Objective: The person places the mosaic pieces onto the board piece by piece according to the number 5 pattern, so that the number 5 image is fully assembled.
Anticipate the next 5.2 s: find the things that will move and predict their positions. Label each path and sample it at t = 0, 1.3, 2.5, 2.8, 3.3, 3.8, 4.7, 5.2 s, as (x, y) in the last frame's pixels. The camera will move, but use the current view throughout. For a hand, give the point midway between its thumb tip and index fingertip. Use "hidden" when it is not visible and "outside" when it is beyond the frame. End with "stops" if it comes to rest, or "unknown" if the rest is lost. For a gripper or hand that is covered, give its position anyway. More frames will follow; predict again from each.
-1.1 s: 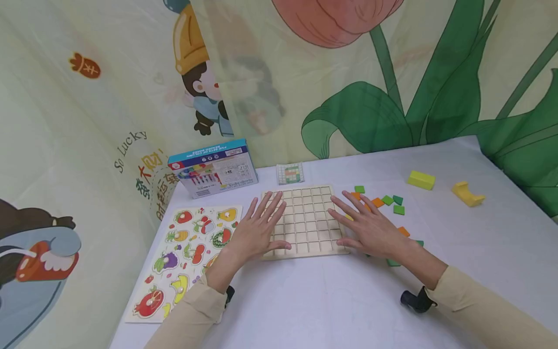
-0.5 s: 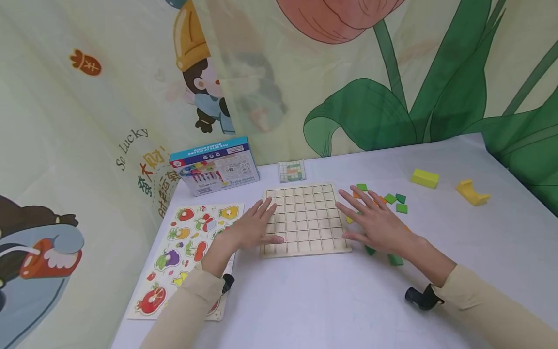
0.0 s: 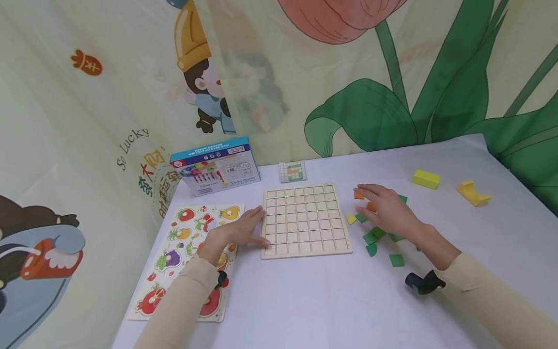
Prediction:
orange square tile: (358, 195) (355, 196) (290, 208) stops
orange square tile: (371, 207) (371, 207) (371, 207) (371, 207) (371, 207) (371, 207) (370, 203) (312, 206)
right hand: (356, 202) (356, 195) (289, 209) (289, 209) (299, 204) (364, 200) (367, 205) (311, 208)

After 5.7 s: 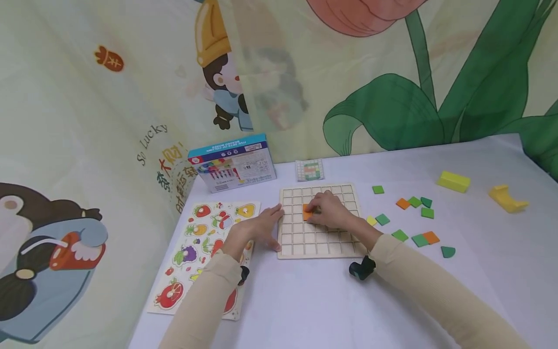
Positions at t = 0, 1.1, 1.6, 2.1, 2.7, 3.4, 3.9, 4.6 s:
orange square tile: (403, 204) (403, 204) (403, 204) (400, 204) (367, 203) (319, 217) stops
right hand: (305, 217) (348, 202) (404, 203) (399, 206) (365, 205) (318, 218) (317, 218) (368, 215)

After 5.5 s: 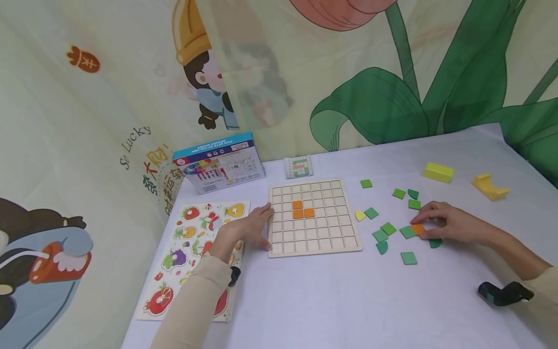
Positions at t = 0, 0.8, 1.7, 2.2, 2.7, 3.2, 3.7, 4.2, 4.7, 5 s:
orange square tile: (418, 229) (361, 210) (320, 211) stops
small yellow rounded tile: (360, 215) (360, 215) (360, 215) (360, 215) (360, 215) (361, 217) (357, 212) (333, 209) stops
right hand: (414, 231) (360, 212) (319, 213) (330, 205) (361, 214) (359, 218) (357, 214) (333, 214) stops

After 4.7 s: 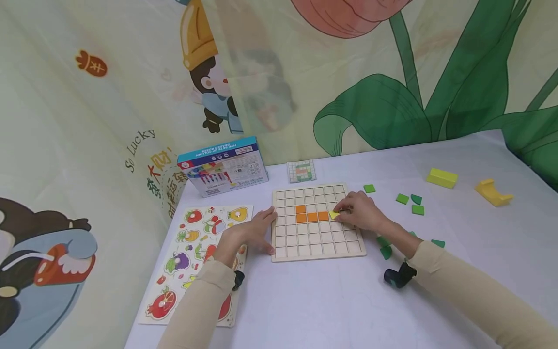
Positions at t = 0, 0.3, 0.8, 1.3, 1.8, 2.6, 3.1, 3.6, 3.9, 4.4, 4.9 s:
light green square tile: (369, 188) (369, 188) (369, 188) (369, 188) (369, 188) (370, 190) (352, 189) (330, 197) stops
right hand: (334, 216) (335, 216) (335, 217) (336, 218) (366, 187) (371, 190) (353, 190) (330, 197) (330, 197) (331, 198) (346, 198)

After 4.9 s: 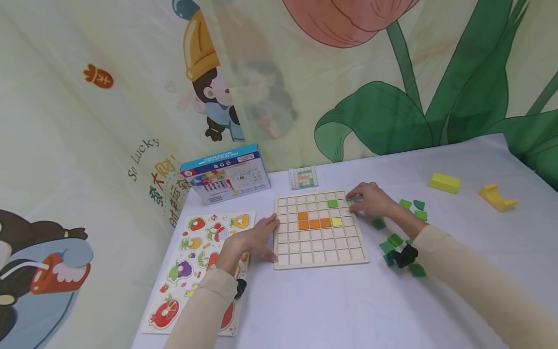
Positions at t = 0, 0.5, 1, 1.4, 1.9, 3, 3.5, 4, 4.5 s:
light green square tile: (405, 204) (405, 204) (403, 204) (369, 200) (327, 202) (323, 205) stops
right hand: (348, 204) (397, 201) (400, 204) (367, 200) (324, 203) (322, 205) (351, 199) (403, 208) (417, 216)

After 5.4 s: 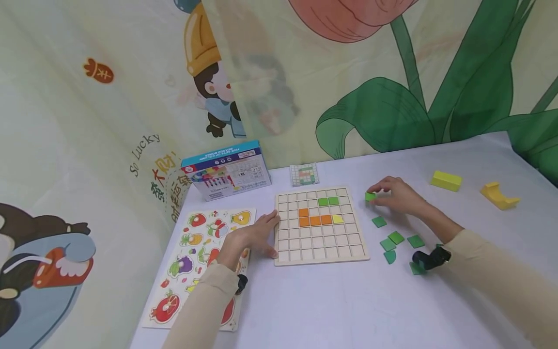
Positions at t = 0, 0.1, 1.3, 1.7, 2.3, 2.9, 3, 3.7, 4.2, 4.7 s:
light green square tile: (371, 196) (362, 195) (313, 203) (314, 203) (313, 203) (313, 203) (313, 203) (313, 203) (313, 203) hidden
dark green rounded tile: (422, 202) (422, 202) (422, 202) (422, 202) (422, 202) (422, 202) (422, 203) (390, 198) (330, 200) (303, 204)
right hand: (369, 198) (361, 197) (311, 204) (313, 202) (368, 196) (422, 200) (422, 202) (390, 200) (328, 201) (302, 206)

